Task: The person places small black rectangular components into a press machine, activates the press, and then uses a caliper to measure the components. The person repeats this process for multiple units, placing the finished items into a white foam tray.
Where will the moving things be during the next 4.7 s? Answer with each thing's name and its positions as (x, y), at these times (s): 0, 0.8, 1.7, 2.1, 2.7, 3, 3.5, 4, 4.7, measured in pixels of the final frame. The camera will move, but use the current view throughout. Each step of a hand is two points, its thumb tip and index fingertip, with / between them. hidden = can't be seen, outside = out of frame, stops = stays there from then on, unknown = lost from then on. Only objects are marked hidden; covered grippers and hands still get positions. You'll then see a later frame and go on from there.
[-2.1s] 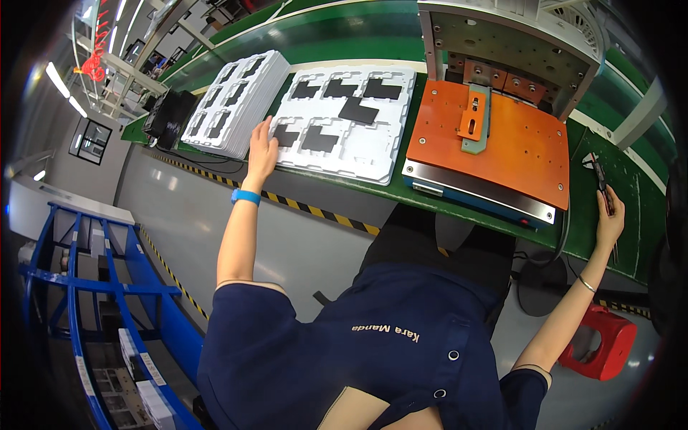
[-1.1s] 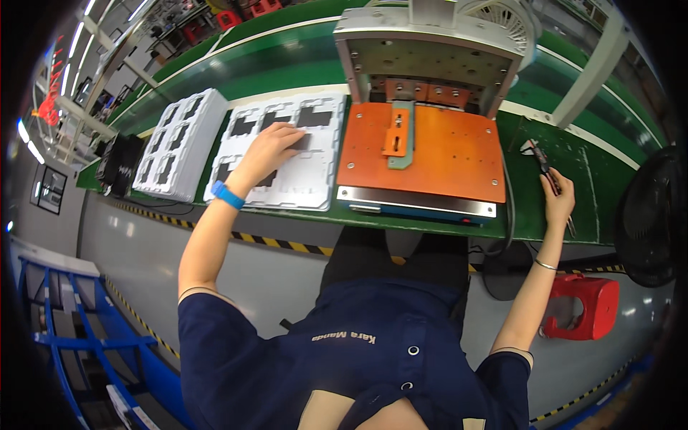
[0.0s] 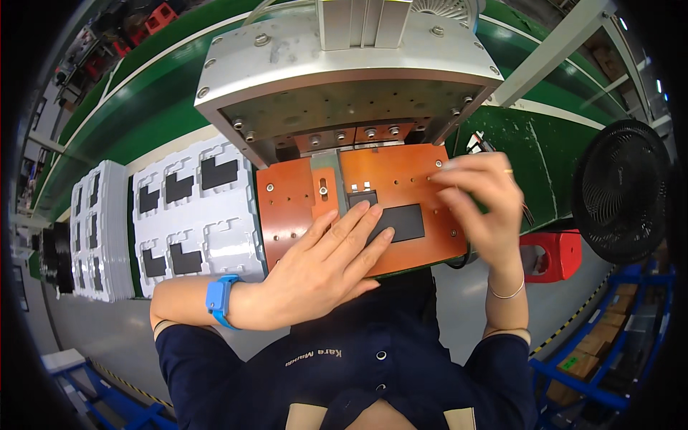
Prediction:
black L-shaped component: (389, 221) (386, 221) (389, 225) (390, 226) (389, 225) (377, 191) (378, 200) (382, 204) (382, 198)
left hand: (367, 283)/(386, 233) (366, 293)/(387, 242) (361, 295)/(387, 245) (361, 296)/(385, 245) (371, 318)/(381, 239) (366, 292)/(371, 205) (368, 305)/(372, 219) (371, 301)/(373, 219) (370, 285)/(367, 214)
right hand: (447, 191)/(447, 175) (392, 203)/(377, 181) (402, 207)/(384, 190) (397, 207)/(370, 187) (400, 246)/(397, 211) (392, 207)/(389, 179) (392, 216)/(391, 189) (392, 214)/(397, 191) (390, 212)/(402, 192)

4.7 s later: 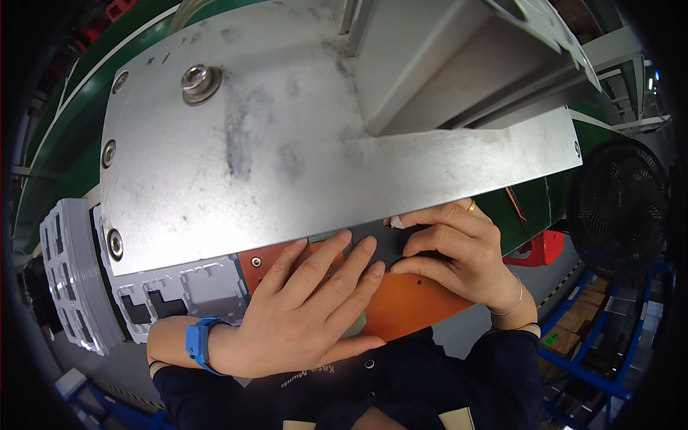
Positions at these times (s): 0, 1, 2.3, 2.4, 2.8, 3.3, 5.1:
black L-shaped component: (385, 241) (381, 238) (346, 337) (343, 332) (315, 211) (315, 228) (312, 230)
digital caliper: (505, 184) (505, 184) (505, 184) (505, 184) (501, 175) (535, 194) (462, 261)
left hand: (378, 344)/(372, 272) (355, 321)/(364, 266) (377, 351)/(388, 322) (386, 361)/(395, 330) (368, 263)/(364, 233) (366, 280)/(365, 264) (358, 287)/(358, 267)
right hand: (398, 269)/(414, 249) (396, 269)/(416, 251) (417, 375)/(418, 376) (423, 366)/(422, 368) (500, 184)/(506, 168) (522, 219)/(543, 186) (457, 271)/(491, 247)

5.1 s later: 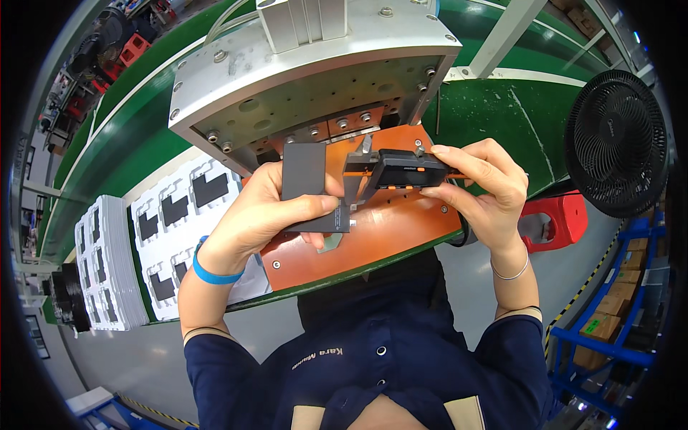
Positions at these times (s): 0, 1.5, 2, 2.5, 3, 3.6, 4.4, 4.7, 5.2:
black L-shaped component: (312, 193) (310, 190) (219, 240) (241, 251) (234, 242) (234, 242) (168, 205) (98, 292) (108, 303)
digital caliper: (419, 172) (412, 186) (512, 134) (494, 124) (494, 126) (489, 125) stops
white six-pocket tray with black components: (190, 233) (190, 233) (190, 233) (190, 233) (190, 233) (193, 224) (126, 209) (86, 241) (98, 260)
left hand: (331, 200)/(336, 194) (330, 195)/(337, 192) (207, 262)/(204, 230) (255, 282)/(234, 258) (176, 267)/(157, 260) (146, 251)/(148, 263) (88, 261)/(91, 248) (84, 301)/(84, 291) (104, 301)/(97, 313)
right hand: (424, 190)/(433, 146) (426, 200)/(433, 157) (507, 145)/(514, 128) (491, 129)/(500, 119) (490, 128)/(498, 118) (490, 127)/(498, 115) (494, 126)/(499, 119) stops

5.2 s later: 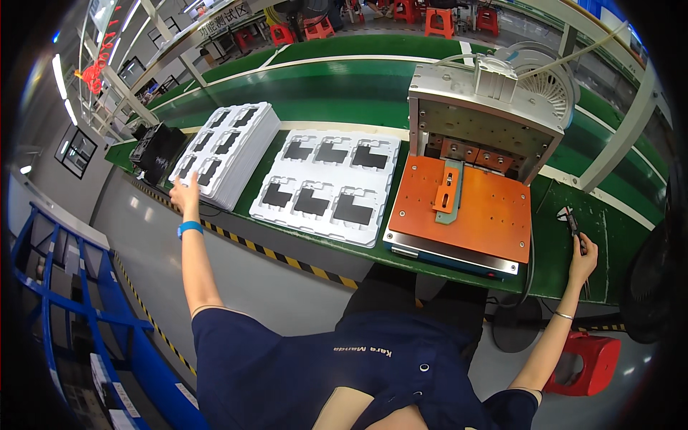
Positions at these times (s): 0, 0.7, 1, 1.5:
left hand: (200, 172)/(183, 175) (225, 177)/(218, 166) (241, 171)/(231, 151) (256, 151)/(251, 128)
right hand: (579, 238)/(583, 234) (578, 239)/(583, 236) (577, 239)/(583, 234) (575, 228)/(591, 211)

